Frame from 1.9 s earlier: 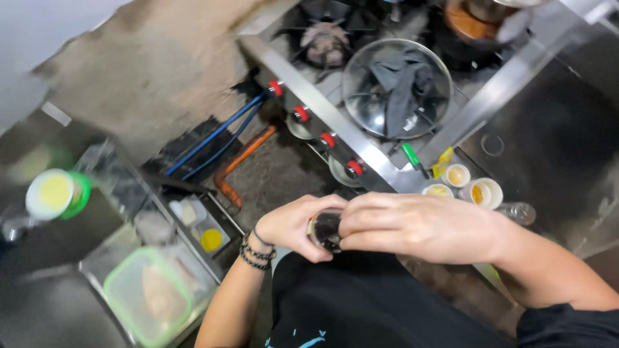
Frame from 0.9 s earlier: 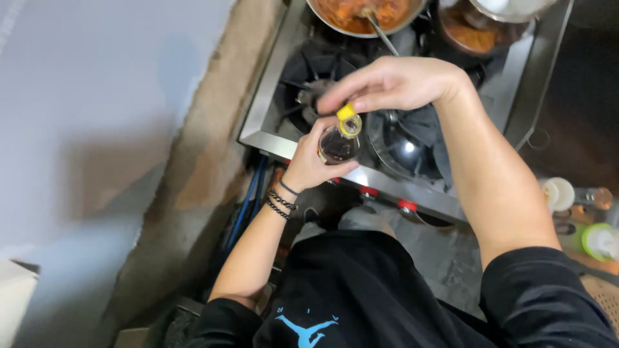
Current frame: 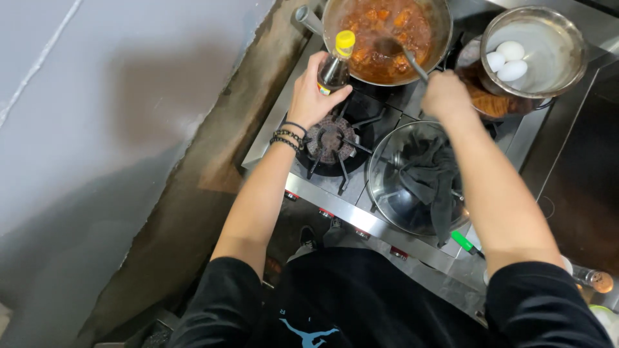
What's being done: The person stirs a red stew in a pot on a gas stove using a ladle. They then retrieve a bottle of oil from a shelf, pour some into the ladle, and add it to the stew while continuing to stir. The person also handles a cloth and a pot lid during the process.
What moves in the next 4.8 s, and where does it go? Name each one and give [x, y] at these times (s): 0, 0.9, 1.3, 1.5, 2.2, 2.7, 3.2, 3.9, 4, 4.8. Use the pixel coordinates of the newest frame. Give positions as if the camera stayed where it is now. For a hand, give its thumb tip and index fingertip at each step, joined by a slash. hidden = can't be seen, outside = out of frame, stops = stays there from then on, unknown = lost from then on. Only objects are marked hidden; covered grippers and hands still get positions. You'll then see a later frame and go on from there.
sauce bottle with yellow cap: [334, 72] [361, 69] [372, 65] [380, 63] [389, 62] [388, 62] [388, 59] [389, 59] [388, 61] [382, 65]
metal ladle: [412, 62] [439, 75] [469, 59] [480, 58] [480, 71] [473, 75] [468, 76] [472, 77] [470, 79] [459, 79]
left hand: [351, 90]/[331, 60] [378, 90]/[366, 22] [383, 87]/[385, 22] [386, 84]/[402, 21] [387, 83]/[421, 25] [381, 83]/[424, 30] [376, 78]/[424, 29] [375, 79]/[426, 32] [376, 79]/[425, 34] [371, 87]/[416, 37]
right hand: [436, 97]/[432, 91] [468, 100]/[463, 101] [516, 79]/[503, 78] [533, 74]/[526, 88] [530, 86]/[517, 96] [513, 98]/[506, 90] [508, 93]/[503, 103] [511, 94]/[499, 94] [509, 96]/[497, 96] [498, 96]/[492, 105]

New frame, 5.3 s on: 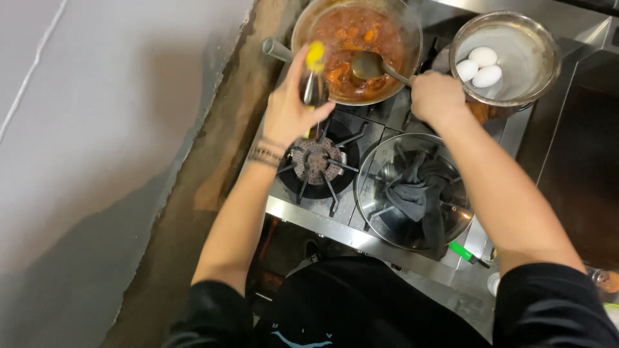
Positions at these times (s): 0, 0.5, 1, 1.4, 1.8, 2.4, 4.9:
sauce bottle with yellow cap: [312, 90] [263, 215] [354, 298] outside outside outside hidden
metal ladle: [395, 74] [346, 103] [358, 163] [358, 163] hidden hidden hidden
left hand: [335, 104]/[307, 50] [291, 219]/[242, 181] [372, 312]/[371, 249] outside outside outside unknown
right hand: [427, 96]/[419, 91] [353, 126]/[354, 108] [368, 303]/[362, 275] outside outside outside unknown

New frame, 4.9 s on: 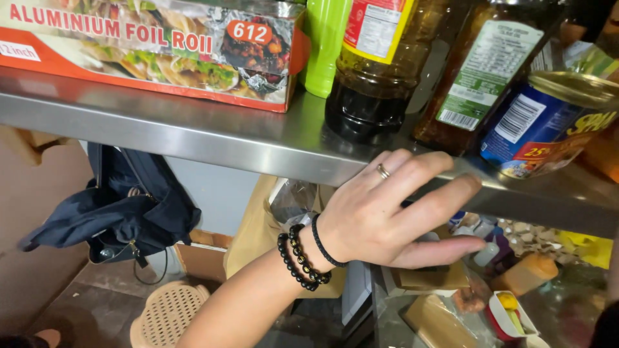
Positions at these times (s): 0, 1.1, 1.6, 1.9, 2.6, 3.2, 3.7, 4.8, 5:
left hand: [483, 246]/[471, 185] [530, 242]/[511, 228] outside outside outside outside outside outside outside

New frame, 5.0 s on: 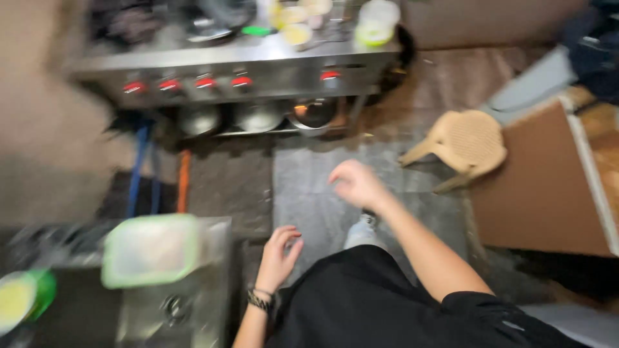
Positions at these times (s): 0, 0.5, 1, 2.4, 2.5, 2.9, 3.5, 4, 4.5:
dark gray cloth: [227, 12] [227, 12] hidden [165, 147] [143, 152] [126, 156] [79, 156] [82, 152] [139, 128]
left hand: [301, 242]/[301, 237] [404, 170]/[401, 171] [273, 113]/[264, 102] [139, 142]/[149, 146] [107, 173]/[120, 174] [104, 201]/[117, 198] [130, 223]/[142, 217] [133, 227]/[142, 218] [132, 191]/[138, 182]
right hand: [341, 188]/[331, 183] [486, 137]/[489, 140] [324, 133]/[315, 113] [169, 131]/[179, 124] [166, 110]/[161, 107] [139, 136]/[132, 152] [123, 174]/[89, 133] [113, 174]/[105, 169] [100, 195]/[46, 144]

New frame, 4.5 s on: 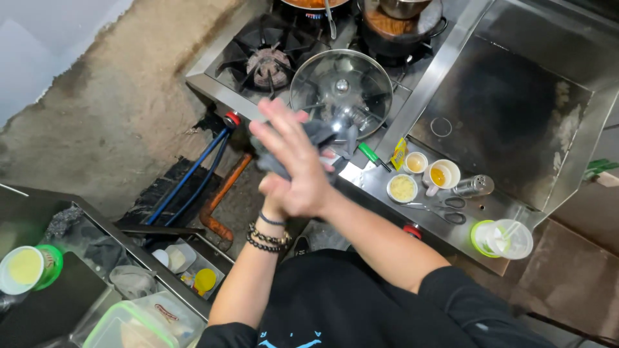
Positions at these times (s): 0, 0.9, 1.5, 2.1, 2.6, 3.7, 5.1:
metal ladle: [329, 15] [329, 15] [329, 15] [329, 15] [329, 15] [388, 19] [453, 26]
dark gray cloth: [314, 145] [294, 158] [296, 167] [295, 168] [313, 135] [376, 113] [376, 113]
left hand: [255, 165]/[263, 159] [306, 172]/[298, 177] [289, 151]/[273, 125] [267, 133]/[273, 153] [298, 132]/[299, 119] [285, 178]/[290, 173] [302, 195]/[308, 189]
right hand: [259, 189]/[251, 125] [303, 121]/[308, 140] [308, 144]/[309, 167] [307, 164]/[308, 159] [325, 126]/[334, 116] [429, 51]/[431, 47] [473, 53]/[482, 55]

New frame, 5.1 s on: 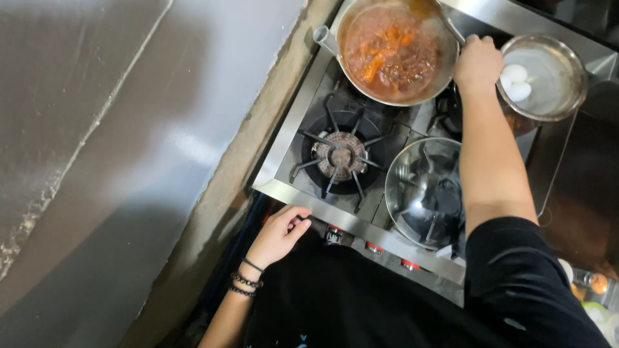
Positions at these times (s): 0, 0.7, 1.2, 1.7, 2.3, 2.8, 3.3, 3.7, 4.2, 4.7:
metal ladle: [452, 27] [430, 38] [415, 53] [406, 55] [389, 60] [386, 81] [373, 79] [383, 91] [413, 91] [438, 70]
left hand: [308, 223]/[312, 215] [303, 221]/[306, 216] [306, 226]/[309, 220] [308, 224]/[312, 219] [310, 224]/[314, 219] [315, 224]/[318, 216] [319, 226]/[322, 218] [326, 225]/[330, 217] [325, 224]/[329, 217] [322, 221]/[326, 215]
right hand: [461, 46]/[469, 48] [448, 60]/[442, 52] [434, 72]/[432, 64] [429, 74]/[423, 64] [413, 80]/[409, 69] [419, 97]/[411, 90] [403, 100]/[388, 87] [418, 109]/[401, 102] [443, 114]/[436, 103] [454, 87]/[462, 85]

